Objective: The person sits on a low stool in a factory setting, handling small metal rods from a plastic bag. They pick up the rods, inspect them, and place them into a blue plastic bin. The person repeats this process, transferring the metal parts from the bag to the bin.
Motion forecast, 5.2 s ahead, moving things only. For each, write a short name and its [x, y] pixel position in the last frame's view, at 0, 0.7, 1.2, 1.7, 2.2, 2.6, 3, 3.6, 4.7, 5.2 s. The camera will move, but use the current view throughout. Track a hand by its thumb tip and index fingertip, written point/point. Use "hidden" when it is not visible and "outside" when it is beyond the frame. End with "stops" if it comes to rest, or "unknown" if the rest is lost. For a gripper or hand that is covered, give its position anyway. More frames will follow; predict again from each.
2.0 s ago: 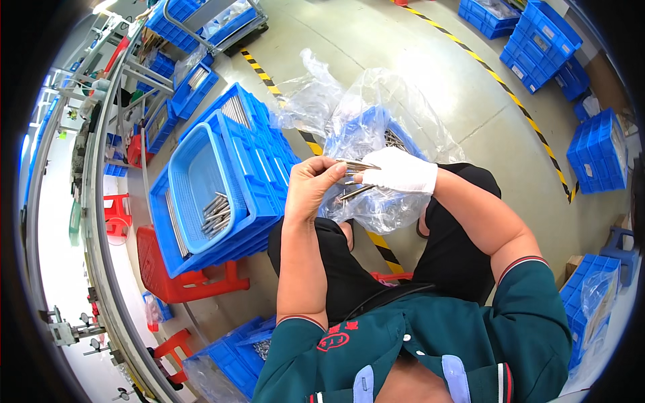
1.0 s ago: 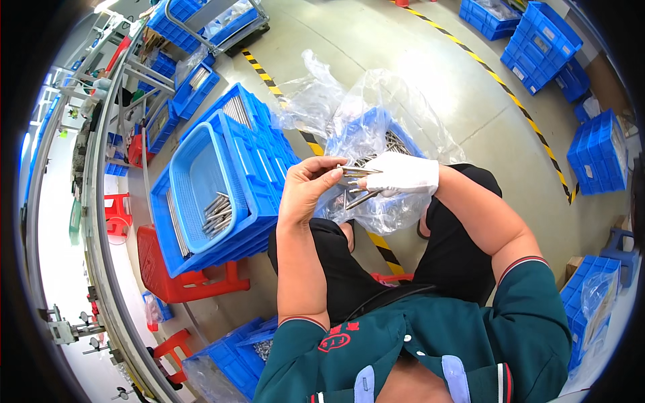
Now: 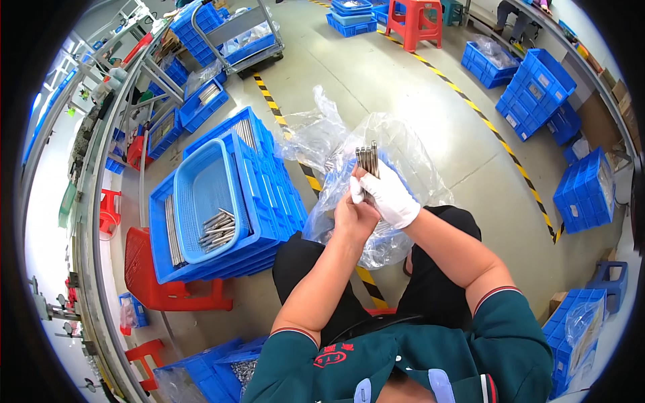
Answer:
bundle of small metal rods: [368, 163] [363, 200] [355, 212] [347, 214] [362, 182] [363, 182] [362, 185] [366, 178] [359, 192] [357, 193]
left hand: [352, 179]/[361, 169] [354, 186]/[367, 181] [338, 175]/[338, 184] [337, 177]/[338, 183] [321, 177]/[330, 176] [326, 180]/[337, 179] [334, 185]/[344, 185] [347, 190]/[349, 183] [344, 193]/[342, 193] [330, 183]/[332, 188]
right hand: [359, 173]/[356, 175] [355, 176]/[354, 178] [354, 204]/[354, 214] [348, 221]/[346, 231] [365, 190]/[366, 199] [366, 190]/[369, 196] [369, 192]/[370, 191] [368, 186]/[370, 189] [363, 198]/[369, 200] [361, 198]/[369, 201]

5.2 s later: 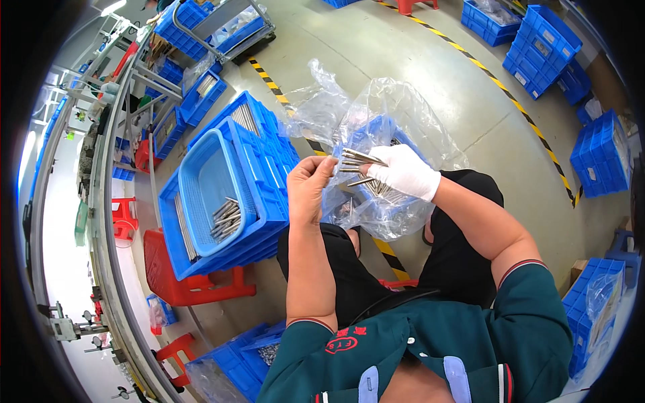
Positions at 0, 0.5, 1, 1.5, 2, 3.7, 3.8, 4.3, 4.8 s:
bundle of small metal rods: [360, 164] [360, 169] [361, 168] [358, 179] [356, 176] [354, 179] [353, 178] [349, 174] [217, 209]
left hand: [329, 158]/[333, 162] [342, 163]/[343, 168] [325, 156]/[329, 160] [341, 166]/[342, 166] [341, 166]/[343, 167] [336, 161]/[347, 165] [337, 160]/[346, 163] [300, 162]/[308, 164] [352, 167]/[349, 158]
right hand: [364, 170]/[374, 171] [364, 174]/[374, 173] [363, 175]/[371, 174] [362, 183]/[371, 189] [359, 181]/[370, 186] [360, 184]/[368, 187] [358, 181]/[364, 184] [354, 183]/[364, 185] [232, 211]/[231, 203]

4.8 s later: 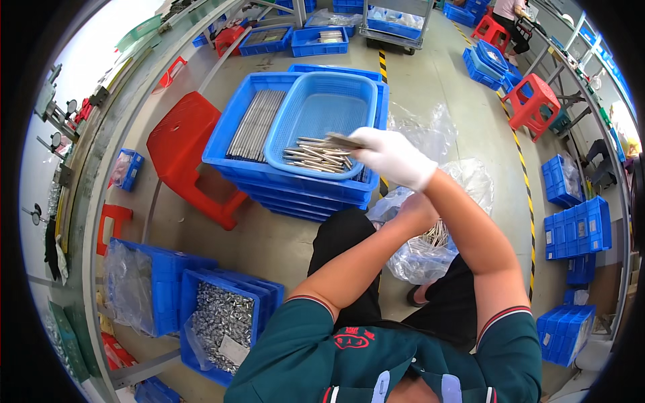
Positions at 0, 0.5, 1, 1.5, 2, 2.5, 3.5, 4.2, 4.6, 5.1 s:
bundle of small metal rods: [346, 142] [332, 154] hidden hidden hidden hidden hidden hidden hidden hidden
bundle of small metal rods: hidden hidden hidden hidden hidden hidden [438, 211] [460, 200] [456, 200] [464, 199]
left hand: [445, 207]/[443, 198] [429, 205]/[428, 195] [441, 204]/[434, 207] [450, 212]/[445, 214] [448, 215]/[443, 218] [450, 216]/[444, 217] [449, 189]/[444, 196] [443, 178]/[446, 188] [441, 179]/[443, 187] [447, 188]/[449, 195]
right hand: [359, 157]/[357, 149] [354, 154]/[350, 146] [445, 223]/[448, 224] [422, 246]/[423, 246] [416, 245]/[416, 246] [418, 245]/[416, 245] [442, 216]/[442, 221] [467, 207]/[461, 213] [457, 212]/[453, 218] [467, 211]/[466, 213]

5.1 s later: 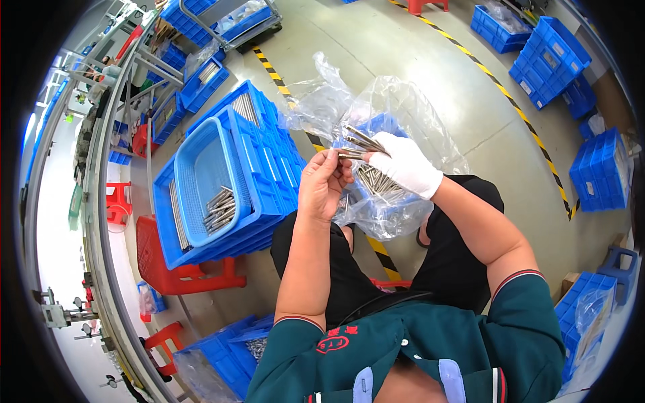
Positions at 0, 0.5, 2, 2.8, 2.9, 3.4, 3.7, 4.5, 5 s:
bundle of small metal rods: [359, 146] [359, 149] [358, 158] [354, 164] [353, 166] [356, 162] [358, 164] [356, 170] [356, 180]
left hand: [331, 151]/[342, 154] [337, 155]/[346, 155] [336, 157]/[342, 160] [332, 156]/[338, 157] [334, 157]/[339, 158] [340, 160]/[342, 167] [343, 162]/[344, 165] [330, 157]/[333, 161] [339, 167]/[339, 171]
right hand: [368, 157]/[375, 155] [369, 157]/[377, 155] [367, 167]/[371, 164] [358, 165]/[370, 173] [359, 167]/[370, 173] [361, 165]/[372, 167] [362, 166]/[372, 167] [358, 171]/[368, 175] [358, 179]/[373, 187]

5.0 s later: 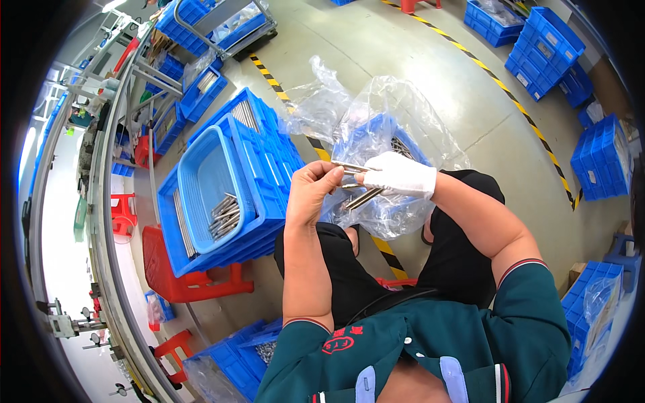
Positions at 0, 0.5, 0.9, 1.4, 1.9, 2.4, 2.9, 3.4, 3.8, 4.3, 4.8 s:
bundle of small metal rods: [357, 180] [355, 179] [355, 176] [355, 175] [353, 181] [356, 181] [357, 134] [360, 168] [351, 166] [354, 196] [351, 159]
left hand: [339, 169]/[340, 173] [338, 165]/[340, 170] [332, 165]/[338, 166] [339, 164]/[342, 164] [325, 159]/[333, 159] [332, 162]/[337, 164] [333, 155]/[349, 151] [347, 150]/[358, 141] [329, 151]/[339, 156] [341, 151]/[341, 157] [309, 150]/[319, 153]
right hand: [358, 180]/[374, 187] [357, 179]/[368, 184] [358, 176]/[367, 180] [357, 174]/[368, 181] [355, 183]/[373, 187] [358, 183]/[373, 189] [359, 150]/[354, 155] [345, 153]/[345, 151] [352, 161]/[353, 156] [347, 187]/[348, 203] [360, 165]/[366, 176]

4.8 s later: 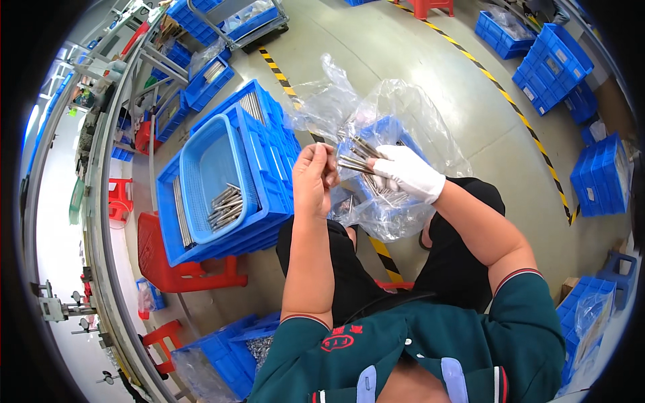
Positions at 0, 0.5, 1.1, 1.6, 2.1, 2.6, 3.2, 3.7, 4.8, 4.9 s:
bundle of small metal rods: [360, 158] [364, 150] [365, 151] [361, 157] [362, 163] [359, 168] [362, 165] [359, 175] [361, 186] [362, 188]
left hand: [319, 145]/[329, 150] [332, 151]/[344, 151] [340, 153]/[346, 154] [336, 154]/[344, 154] [342, 157]/[344, 165] [335, 152]/[342, 157] [351, 161]/[350, 162] [334, 154]/[338, 157] [343, 167]/[344, 166] [348, 169]/[348, 166]
right hand: [369, 165]/[374, 176] [375, 159]/[377, 154] [378, 156]/[382, 153] [372, 164]/[375, 162] [372, 168]/[377, 167] [367, 167]/[376, 179] [367, 166]/[379, 171] [364, 173]/[373, 179] [360, 184]/[374, 187] [363, 185]/[375, 189]

